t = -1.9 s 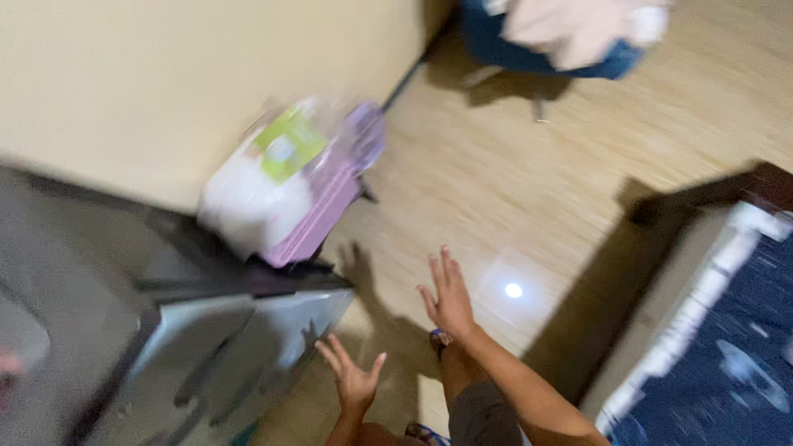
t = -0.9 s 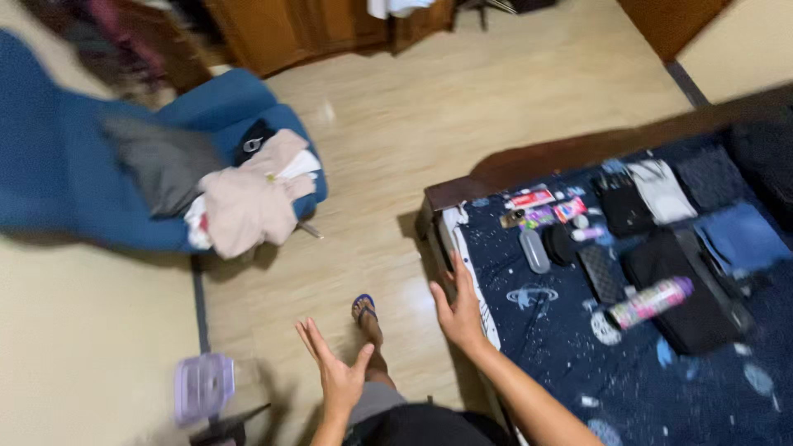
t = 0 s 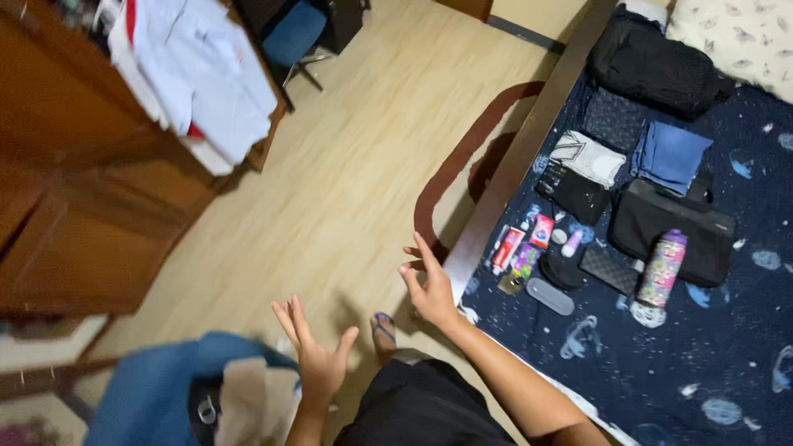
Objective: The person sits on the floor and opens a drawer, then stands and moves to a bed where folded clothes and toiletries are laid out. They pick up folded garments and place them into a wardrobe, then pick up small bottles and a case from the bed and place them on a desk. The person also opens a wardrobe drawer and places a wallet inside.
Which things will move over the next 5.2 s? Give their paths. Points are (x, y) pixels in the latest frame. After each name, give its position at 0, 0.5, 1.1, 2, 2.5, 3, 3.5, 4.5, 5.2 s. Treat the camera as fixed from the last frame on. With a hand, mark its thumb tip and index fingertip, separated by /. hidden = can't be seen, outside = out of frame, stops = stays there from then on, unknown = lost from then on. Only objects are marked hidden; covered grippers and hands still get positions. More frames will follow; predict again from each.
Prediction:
dark patterned folded garment: (615, 120) (615, 120) (615, 120) (615, 120) (615, 120) (615, 120) (610, 118) (652, 46) (619, 6)
left hand: (356, 329)/(293, 295) (334, 172)/(303, 130) (421, 53)/(427, 14) outside outside outside (646, 6)/(636, 11) (672, 22)/(676, 33) outside
right hand: (402, 269)/(417, 232) (375, 127)/(393, 98) (481, 68)/(512, 57) outside (632, 34)/(648, 44) (623, 109)/(620, 125) (633, 116)/(628, 134) (689, 33)/(700, 22) outside

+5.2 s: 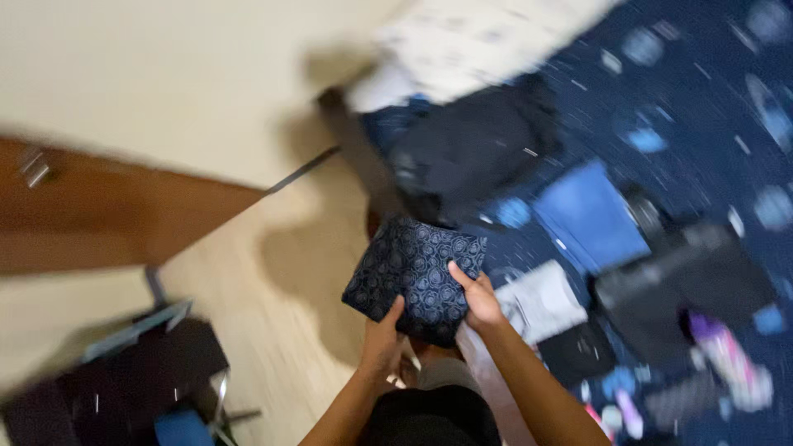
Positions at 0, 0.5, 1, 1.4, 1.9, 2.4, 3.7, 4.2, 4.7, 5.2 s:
dark patterned folded garment: (416, 278) (294, 432) outside outside outside outside outside outside outside outside
left hand: (399, 300)/(399, 286) outside outside outside outside outside outside outside outside outside
right hand: (452, 266)/(444, 257) (258, 445)/(248, 420) outside outside outside outside outside outside outside outside

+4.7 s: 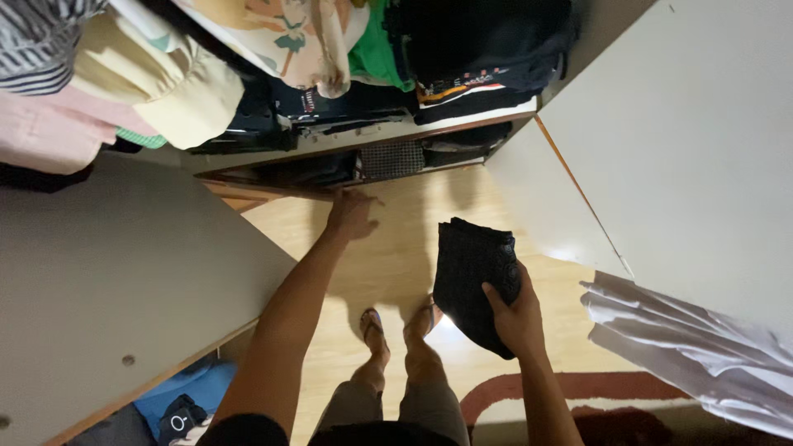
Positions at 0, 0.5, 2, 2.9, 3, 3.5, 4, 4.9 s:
dark patterned folded garment: (476, 282) (437, 247) (390, 169) (390, 168) stops
small wooden wardrobe door: (273, 193) (285, 217) (249, 247) stops
left hand: (378, 224)/(380, 204) (356, 278)/(348, 264) (366, 158)/(363, 154) (368, 153)/(360, 141) (365, 155)/(355, 145) (364, 253)/(369, 250) (496, 400)/(506, 391) outside
right hand: (486, 284)/(505, 258) (446, 247)/(460, 231) (413, 160)/(428, 161) (422, 159)/(424, 161) (422, 161)/(427, 163) (464, 287)/(469, 278) outside outside

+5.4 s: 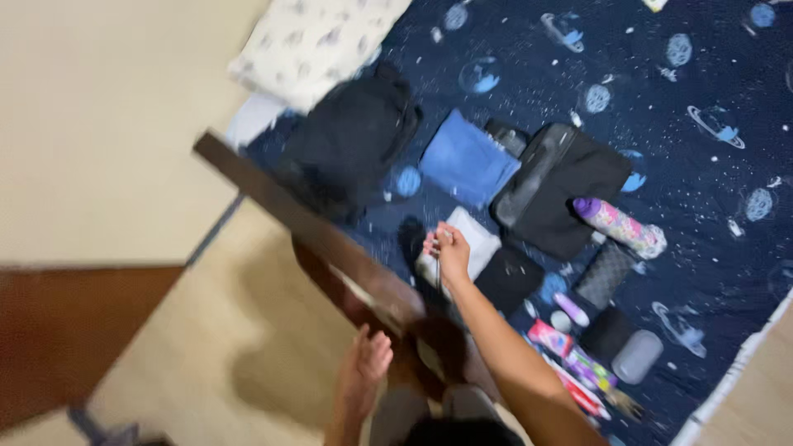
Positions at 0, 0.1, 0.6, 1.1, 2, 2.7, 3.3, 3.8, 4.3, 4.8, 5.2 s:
blue folded garment: (468, 159) (468, 159) (469, 164) (425, 182) outside outside outside outside outside outside outside
left hand: (354, 341)/(367, 326) (350, 315)/(363, 305) (316, 275)/(329, 280) (317, 280)/(339, 276) outside outside outside outside outside outside outside
right hand: (442, 230)/(438, 226) (441, 210)/(434, 210) (452, 167)/(436, 182) (430, 196)/(431, 199) outside outside outside outside outside outside outside

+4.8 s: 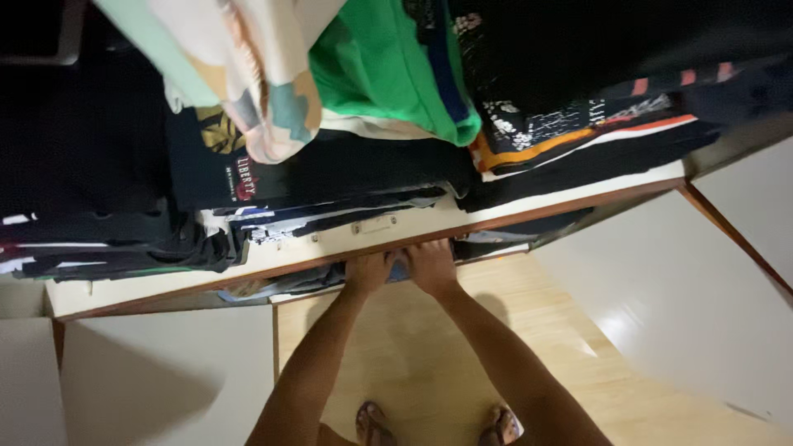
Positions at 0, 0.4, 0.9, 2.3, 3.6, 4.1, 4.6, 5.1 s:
left hand: (383, 246)/(379, 234) (393, 259)/(386, 229) outside unknown
right hand: (406, 250)/(414, 229) (408, 277)/(411, 242) outside unknown

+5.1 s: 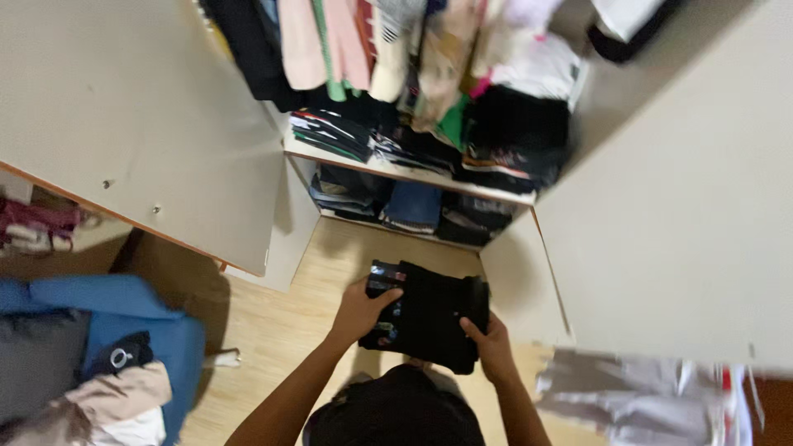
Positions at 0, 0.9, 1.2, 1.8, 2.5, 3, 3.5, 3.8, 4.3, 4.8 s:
black printed folded T-shirt: (425, 315) (339, 113) (347, 130) (344, 125) (339, 119) (339, 119) hidden hidden hidden hidden
left hand: (398, 293)/(390, 289) (307, 94)/(297, 89) (310, 96)/(302, 88) (316, 105)/(310, 96) (318, 253)/(310, 241) (432, 290)/(426, 260) outside/(486, 445) outside outside outside
right hand: (463, 319)/(466, 316) (378, 98)/(383, 101) (385, 111)/(392, 111) (356, 128)/(361, 112) (454, 252)/(457, 241) (555, 342)/(563, 322) outside outside outside outside

